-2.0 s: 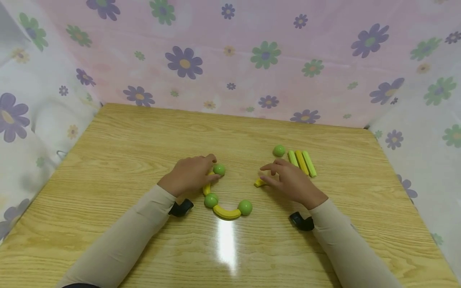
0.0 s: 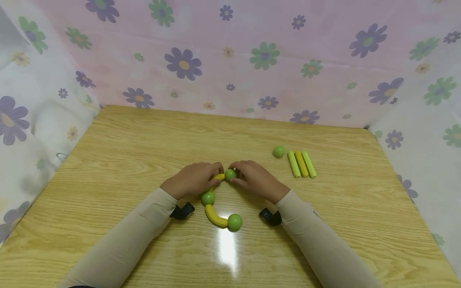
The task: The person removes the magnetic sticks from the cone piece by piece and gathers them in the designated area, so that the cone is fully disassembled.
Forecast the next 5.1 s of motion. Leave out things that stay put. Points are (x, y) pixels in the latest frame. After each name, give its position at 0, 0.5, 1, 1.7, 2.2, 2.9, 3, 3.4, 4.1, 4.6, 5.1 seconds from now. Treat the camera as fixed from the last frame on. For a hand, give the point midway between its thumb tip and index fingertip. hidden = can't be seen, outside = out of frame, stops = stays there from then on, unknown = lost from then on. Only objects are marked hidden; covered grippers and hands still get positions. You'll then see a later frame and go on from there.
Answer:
green magnetic ball: (230, 174) (244, 166) (264, 161) (268, 160) (269, 170) stops
curved yellow magnetic stick: (215, 179) (214, 179) (215, 179) (214, 179) (214, 180) (220, 185) (220, 185) (222, 187) (228, 180) (256, 192) (266, 196)
green magnetic ball: (208, 198) (207, 197) (208, 197) (208, 197) (209, 196) (208, 195) (208, 195) (208, 195) (208, 194) (210, 189) (213, 185)
curved yellow magnetic stick: (215, 218) (214, 219) (215, 218) (215, 217) (215, 217) (204, 219) (203, 218) (201, 218) (199, 215) (200, 210) (202, 204)
green magnetic ball: (235, 222) (234, 221) (235, 221) (235, 220) (235, 220) (219, 231) (218, 231) (214, 234) (209, 233) (207, 226) (208, 221)
left hand: (226, 180) (226, 180) (226, 180) (226, 179) (218, 189) (217, 194) (217, 194) (214, 197) (213, 198) (216, 192) (221, 189)
right hand: (233, 177) (247, 169) (267, 163) (271, 160) (265, 160) (230, 187) (229, 187) (230, 189) (235, 182) (265, 197) (275, 201)

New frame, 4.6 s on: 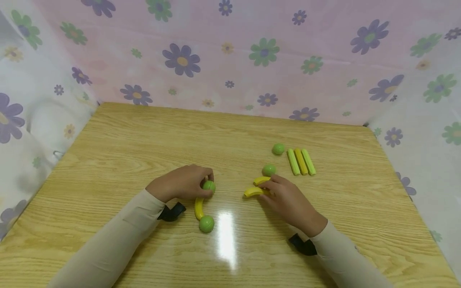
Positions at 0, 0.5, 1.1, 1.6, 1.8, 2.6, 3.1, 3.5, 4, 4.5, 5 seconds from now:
curved yellow magnetic stick: (256, 190) (266, 194) (265, 194) hidden hidden hidden (261, 193) stops
green magnetic ball: (209, 187) (212, 184) (214, 183) (214, 184) (215, 184) (230, 166) (260, 150) (260, 156) stops
curved yellow magnetic stick: (199, 208) (201, 203) (202, 202) (202, 200) (202, 200) (204, 196) (204, 197) (204, 196) (204, 196) (207, 193) (215, 188)
green magnetic ball: (207, 224) (207, 220) (207, 219) (207, 219) (206, 219) (203, 216) (204, 215) (203, 214) (203, 215) (205, 210) (210, 206)
right hand: (265, 195) (274, 199) (266, 195) (227, 186) (220, 186) (234, 168) (263, 153) (264, 157) (265, 155) (266, 157) (241, 181)

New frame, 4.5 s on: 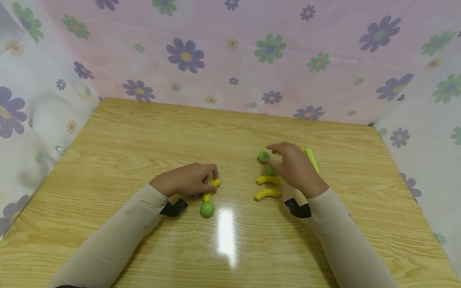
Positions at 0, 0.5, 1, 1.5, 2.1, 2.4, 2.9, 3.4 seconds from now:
curved yellow magnetic stick: (210, 191) (218, 187) (222, 188) (228, 182) (235, 171) (245, 170) (269, 201) (271, 207)
green magnetic ball: (207, 209) (212, 204) (213, 206) (215, 199) (221, 185) (219, 184) (219, 184) (224, 175)
left hand: (221, 187) (226, 185) (228, 188) (228, 190) (229, 189) (227, 188) (227, 186) (231, 180)
right hand: (270, 156) (244, 180) (233, 187) (239, 183) (248, 174) (257, 176) (282, 203) (282, 210)

